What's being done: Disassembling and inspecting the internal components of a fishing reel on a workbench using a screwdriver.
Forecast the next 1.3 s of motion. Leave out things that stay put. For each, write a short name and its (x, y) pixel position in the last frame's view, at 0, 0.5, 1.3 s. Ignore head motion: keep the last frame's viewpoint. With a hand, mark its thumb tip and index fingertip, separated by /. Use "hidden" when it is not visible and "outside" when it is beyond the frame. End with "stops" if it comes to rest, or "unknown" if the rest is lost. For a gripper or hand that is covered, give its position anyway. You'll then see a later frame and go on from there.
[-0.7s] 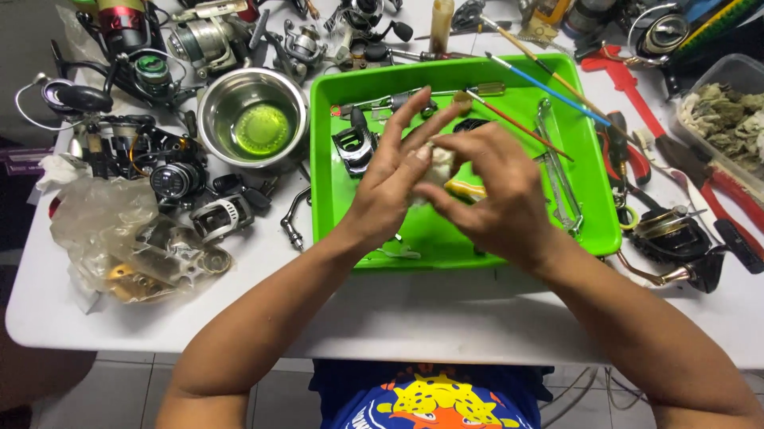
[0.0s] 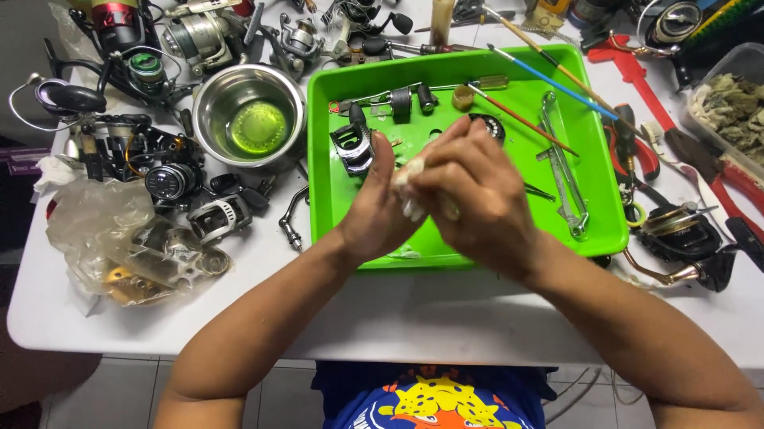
crumpled white tissue: (409, 188) (439, 180) (448, 130)
left hand: (377, 137)/(468, 128) (426, 169)/(435, 93) (337, 161)/(385, 80)
right hand: (407, 183)/(419, 180) (432, 168)/(423, 167) (454, 136)/(461, 136)

